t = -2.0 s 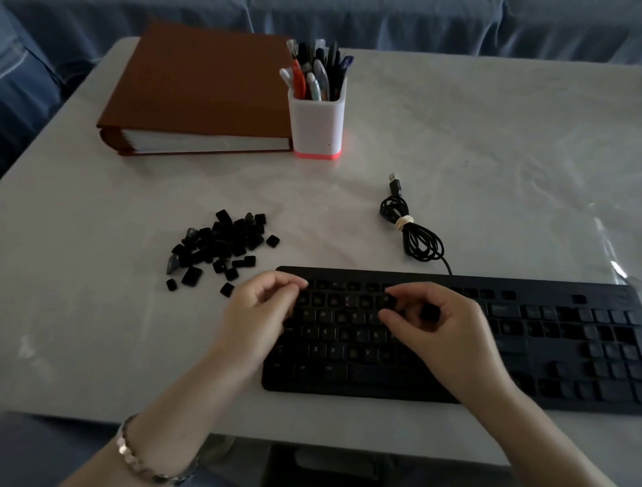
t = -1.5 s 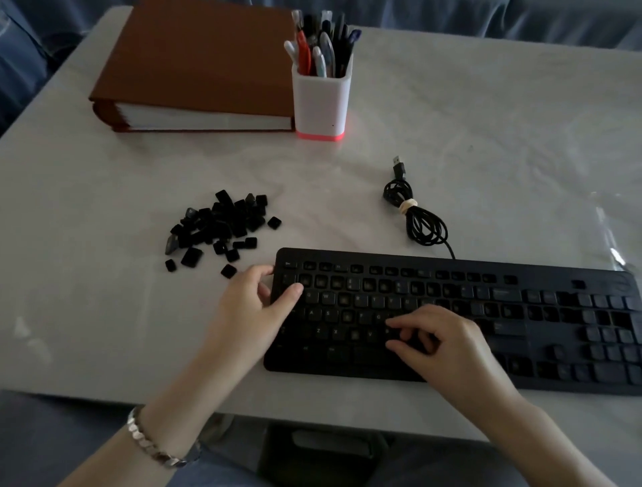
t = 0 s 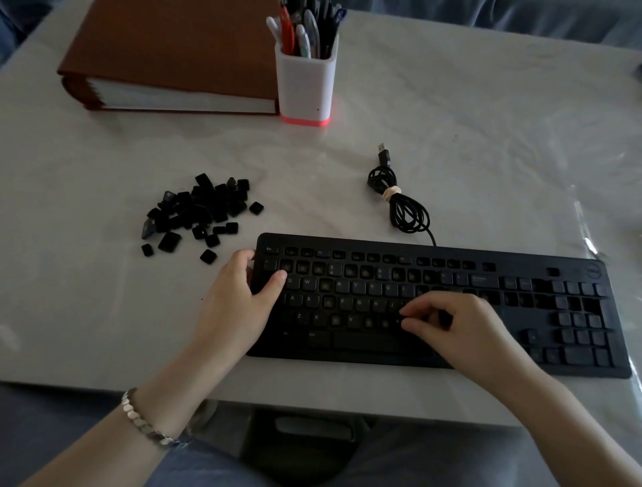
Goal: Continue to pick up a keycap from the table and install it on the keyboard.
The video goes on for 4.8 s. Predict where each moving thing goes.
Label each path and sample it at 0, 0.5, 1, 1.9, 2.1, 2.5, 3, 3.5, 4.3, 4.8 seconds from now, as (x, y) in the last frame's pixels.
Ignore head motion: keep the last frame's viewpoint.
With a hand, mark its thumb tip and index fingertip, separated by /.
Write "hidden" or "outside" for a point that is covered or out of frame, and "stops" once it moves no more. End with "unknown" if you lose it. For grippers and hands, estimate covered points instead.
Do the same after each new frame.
small black keycap: (404, 318) (373, 317) (373, 316) (373, 321) (373, 321) (373, 321) (372, 318) stops
right hand: (397, 321)/(397, 316) (368, 316)/(361, 313) (367, 315)/(365, 315) (372, 320)/(370, 307) (372, 321)/(370, 309) (371, 324)/(366, 312) (370, 317)/(362, 315) (360, 313)/(363, 310) (417, 247)/(400, 250) (406, 267)/(394, 247)

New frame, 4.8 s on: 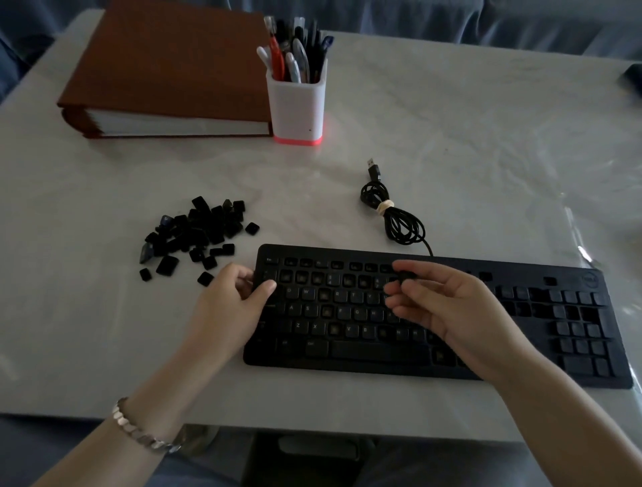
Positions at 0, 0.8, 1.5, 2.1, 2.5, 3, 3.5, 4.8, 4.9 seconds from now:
small black keycap: (406, 280) (381, 286) (382, 311) (403, 321) (540, 331) (586, 309) (578, 312) hidden hidden
left hand: (271, 279)/(260, 280) (268, 280)/(256, 293) (267, 277)/(256, 291) (274, 277)/(259, 260) (437, 266)/(427, 235) (432, 297)/(415, 261) (433, 298)/(414, 261) (381, 252)/(403, 220) (375, 255)/(380, 218)
right hand: (400, 284)/(387, 265) (378, 315)/(374, 275) (376, 332)/(371, 301) (397, 334)/(397, 319) (529, 341)/(543, 323) (577, 319)/(570, 299) (566, 321)/(570, 305) (476, 289)/(480, 278) (425, 281)/(425, 270)

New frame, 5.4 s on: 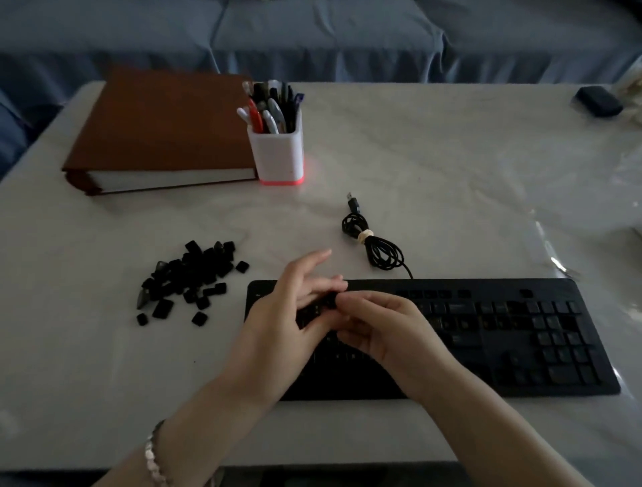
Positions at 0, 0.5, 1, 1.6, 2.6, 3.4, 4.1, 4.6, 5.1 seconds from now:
small black keycap: (329, 299) (350, 309) (411, 348) (440, 316) (446, 338) (445, 339) (441, 340) (442, 334) (447, 340)
left hand: (346, 314)/(345, 248) (357, 318)/(353, 287) (326, 325)/(336, 302) (336, 324)/(326, 295) (336, 324)/(325, 295) (334, 324)/(325, 295) (335, 324)/(325, 295) (336, 323)/(325, 296) (320, 317)/(322, 293)
right hand: (334, 303)/(326, 303) (364, 308)/(341, 312) (404, 363)/(403, 338) (430, 324)/(428, 310) (438, 347)/(436, 332) (436, 345)/(436, 331) (441, 351)/(437, 338) (430, 338)/(434, 330) (449, 331)/(442, 318)

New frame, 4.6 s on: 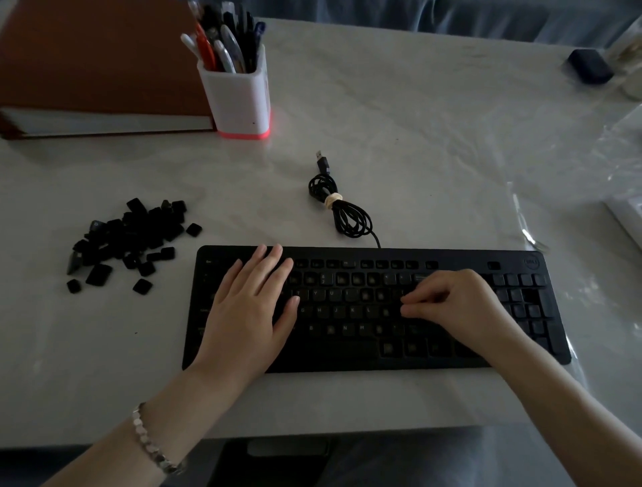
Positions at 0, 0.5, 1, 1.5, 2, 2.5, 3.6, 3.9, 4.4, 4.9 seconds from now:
small black keycap: (142, 286) (142, 286) (141, 285) (140, 284) (131, 277) (126, 277) (119, 266) (128, 254) (222, 274) (255, 287)
wide black keycap: (98, 275) (98, 275) hidden hidden hidden hidden hidden (114, 269) hidden hidden
bunch of small black keycaps: (162, 254) (162, 254) (162, 254) (146, 266) (157, 266) hidden (179, 252) (229, 268) (254, 278) (280, 290)
left hand: (294, 293)/(286, 263) (276, 286)/(282, 260) (136, 286)/(122, 268) (141, 295)/(135, 288) (134, 291)/(127, 277) (124, 287)/(126, 275) (114, 289)/(112, 270) (133, 253)/(145, 249) (227, 265)/(239, 267) (256, 290)/(263, 295)
right hand: (393, 308)/(398, 301) (413, 302)/(405, 289) (220, 240)/(203, 237) (146, 263)/(142, 253) (162, 256)/(158, 250) (163, 255)/(153, 254) (161, 240)/(137, 231) (228, 279)/(184, 253) (272, 285)/(257, 266) (263, 306)/(255, 275)

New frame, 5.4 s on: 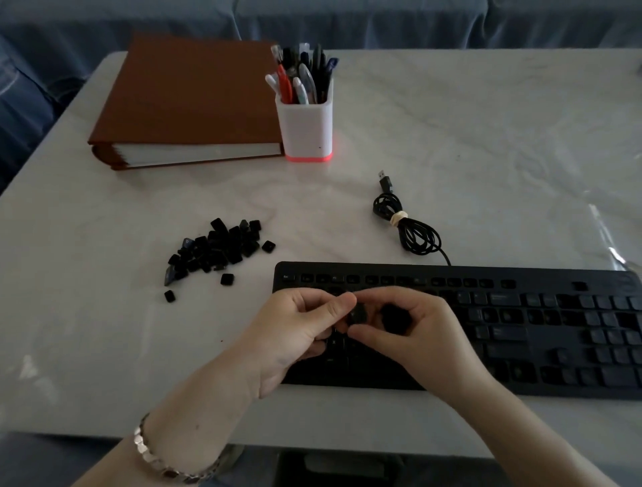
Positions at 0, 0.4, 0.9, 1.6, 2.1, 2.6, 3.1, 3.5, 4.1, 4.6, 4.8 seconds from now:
small black keycap: (357, 314) (377, 334) (423, 346) (461, 314) (456, 309) (459, 311) hidden hidden hidden hidden hidden
wide black keycap: hidden hidden hidden hidden (350, 311) (378, 308) (398, 298) (406, 315) (555, 341) (484, 357) (486, 369)
left hand: (359, 297)/(358, 319) (369, 317)/(370, 327) (420, 334)/(421, 348) (373, 318)/(383, 295) (366, 315)/(381, 285) (384, 311)/(399, 295) (405, 316)/(398, 271) (418, 332)/(412, 288) (422, 337)/(447, 316) (483, 371)/(502, 337) (496, 387)/(512, 355)
right hand: (344, 331)/(342, 303) (377, 348)/(378, 323) (407, 356)/(401, 335) (452, 319)/(446, 301) (449, 311)/(447, 304) (443, 308)/(451, 301) (420, 303)/(413, 298) (416, 319)/(409, 320) (547, 341)/(566, 342) (488, 359)/(475, 349) (479, 366)/(473, 360)

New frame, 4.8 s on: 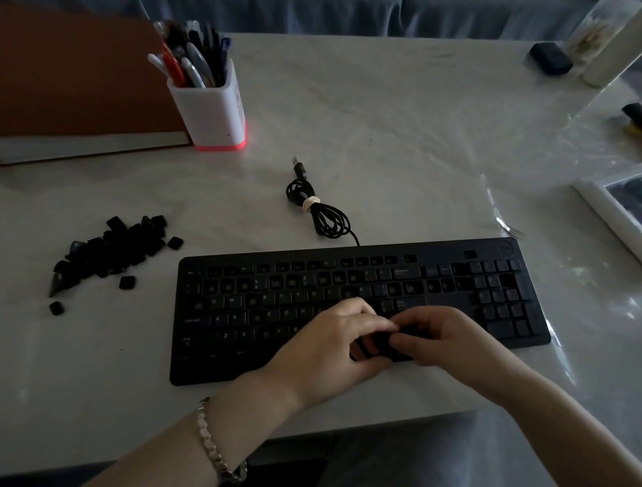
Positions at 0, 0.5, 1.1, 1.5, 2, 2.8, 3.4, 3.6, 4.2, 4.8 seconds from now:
wide black keycap: (386, 340) (397, 343) (380, 343) (398, 339) (401, 344) (405, 343) (412, 342) (412, 341) (407, 343) (412, 340)
left hand: (394, 356)/(408, 324) (376, 357)/(367, 332) (382, 356)/(375, 334) (393, 348)/(389, 322) (371, 343)/(368, 325) (395, 345)/(391, 337) (398, 345)/(393, 330) (401, 346)/(397, 335) (399, 345)/(395, 333) (396, 343)/(390, 331)
right hand: (381, 338)/(374, 334) (391, 341)/(392, 346) (378, 339)/(380, 342) (399, 332)/(399, 341) (393, 334)/(403, 348) (396, 332)/(409, 344) (403, 331)/(407, 337) (404, 330)/(407, 334) (399, 334)/(407, 339) (402, 349)/(398, 331)

